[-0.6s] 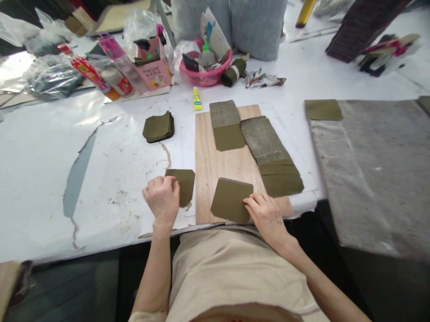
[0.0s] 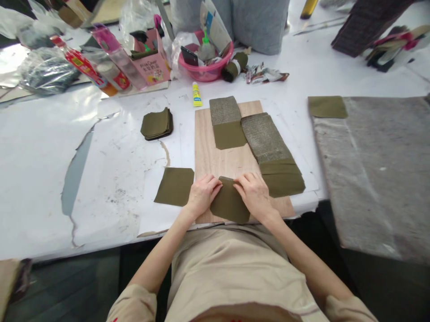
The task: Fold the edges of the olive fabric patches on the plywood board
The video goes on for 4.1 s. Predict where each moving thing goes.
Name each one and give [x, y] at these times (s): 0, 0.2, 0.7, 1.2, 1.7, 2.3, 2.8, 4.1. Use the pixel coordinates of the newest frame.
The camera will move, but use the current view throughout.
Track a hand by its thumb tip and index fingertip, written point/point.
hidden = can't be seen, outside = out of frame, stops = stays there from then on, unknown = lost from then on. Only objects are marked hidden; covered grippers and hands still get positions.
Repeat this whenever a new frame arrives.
left hand: [221, 185]/[219, 188] [221, 183]/[218, 185] [220, 179]/[222, 173] [222, 176]/[224, 177] [221, 175]/[223, 177] [219, 176]/[222, 178] [218, 179]/[219, 180] [215, 181]/[219, 178]
right hand: [236, 185]/[237, 184] [231, 182]/[234, 181] [232, 181]/[233, 183] [232, 182]/[233, 183] [233, 183]/[230, 181] stops

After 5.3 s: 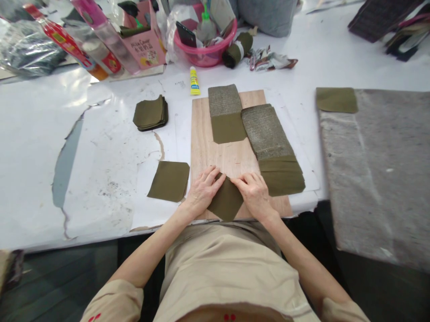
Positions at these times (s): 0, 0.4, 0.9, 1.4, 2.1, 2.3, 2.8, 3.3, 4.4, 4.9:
left hand: [218, 184]/[226, 176] [220, 186]/[229, 176] [223, 187]/[232, 180] [227, 189]/[235, 180] [229, 190]/[239, 182] [229, 190]/[240, 183] [230, 191]/[243, 185] [231, 192]/[244, 187] [215, 183]/[222, 176] [211, 178]/[215, 176]
right hand: [236, 184]/[231, 180] [242, 186]/[237, 183] [247, 189]/[240, 186] [248, 191]/[243, 187] [248, 191]/[245, 188] [249, 191]/[246, 190] [249, 192]/[247, 191] [251, 193]/[247, 190] [258, 197]/[248, 191] [240, 188]/[242, 188]

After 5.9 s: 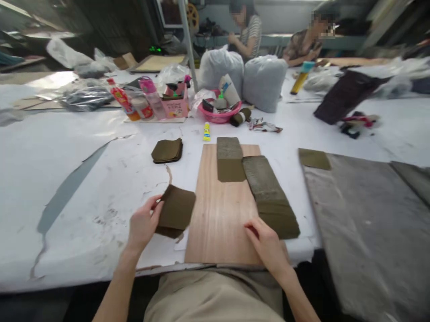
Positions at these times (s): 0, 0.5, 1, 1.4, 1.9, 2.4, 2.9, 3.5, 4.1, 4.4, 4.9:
fanned stack of olive fabric patches: [270, 194] [270, 194] [271, 196] [271, 196] [272, 195] [270, 196] [266, 197] [233, 205] [230, 211] [230, 214] [230, 216]
left hand: [164, 203]/[165, 197] [163, 204]/[160, 198] [228, 215]/[232, 215] [243, 168]/[243, 163] [253, 153]/[251, 156] [260, 172]/[254, 158] [252, 167]/[247, 165] [221, 179]/[216, 169] [216, 184]/[213, 174] [215, 187]/[214, 177] [221, 208]/[220, 207]
right hand: [249, 229]/[246, 231] [273, 214]/[271, 214] [279, 195]/[280, 188] [277, 181]/[278, 176] [277, 177]/[281, 171] [275, 185]/[278, 175] [278, 195]/[277, 180] [245, 213]/[249, 195] [244, 223]/[245, 205] [246, 228]/[244, 209] [241, 230]/[239, 225]

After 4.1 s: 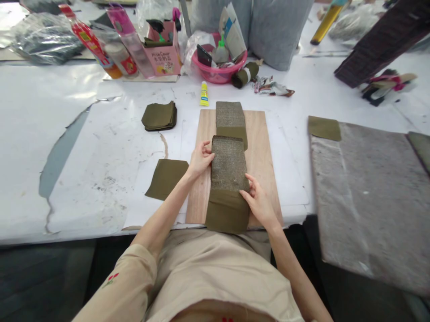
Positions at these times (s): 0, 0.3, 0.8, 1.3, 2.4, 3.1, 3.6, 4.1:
left hand: [214, 154]/[211, 143] [213, 157]/[212, 146] [220, 177]/[218, 177] [219, 197]/[217, 198] [220, 194]/[218, 195] [219, 194]/[217, 193] [215, 191]/[216, 191] [212, 194]/[217, 191]
right hand: [242, 191]/[244, 175] [244, 195]/[243, 179] [239, 197]/[237, 193] [230, 196]/[228, 193] [232, 197]/[233, 195] [230, 195]/[226, 192] stops

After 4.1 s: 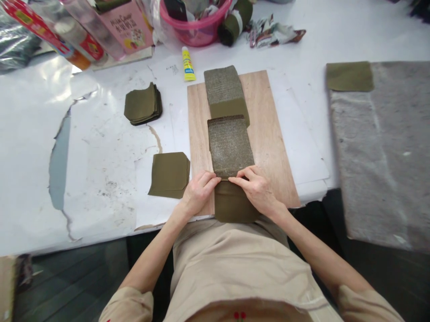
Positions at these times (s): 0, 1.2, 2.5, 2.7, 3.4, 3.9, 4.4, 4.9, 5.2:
left hand: [216, 184]/[221, 180] [216, 186]/[223, 181] [213, 186]/[218, 180] [211, 185]/[218, 177] [210, 190]/[217, 180] [218, 190]/[224, 179] [219, 190]/[227, 178] [223, 190]/[233, 178] [225, 190]/[237, 178]
right hand: [237, 182]/[229, 179] [236, 183]/[227, 180] [235, 183]/[227, 179] [236, 183]/[227, 179] [235, 183]/[228, 180] [236, 182]/[231, 180] [245, 182]/[239, 180] [251, 181]/[245, 178] [256, 181]/[249, 178]

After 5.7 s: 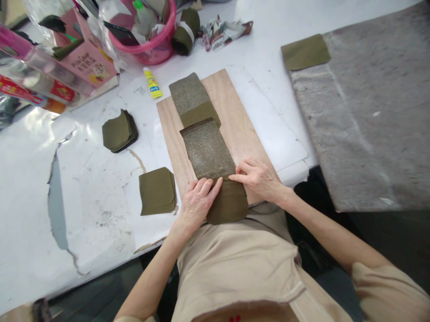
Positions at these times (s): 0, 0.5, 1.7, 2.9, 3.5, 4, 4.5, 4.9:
left hand: [212, 194]/[221, 179] [217, 191]/[226, 177] [217, 191]/[228, 178] [221, 190]/[232, 177] [202, 194]/[205, 187] [201, 194]/[201, 193] [200, 194]/[200, 194] [204, 191]/[204, 186]
right hand: [237, 179]/[229, 178] [238, 177]/[231, 176] [238, 177]/[235, 176] [243, 178]/[233, 174] [249, 176]/[240, 175] [228, 181]/[229, 180] [227, 180]/[228, 182] [224, 181]/[224, 184]

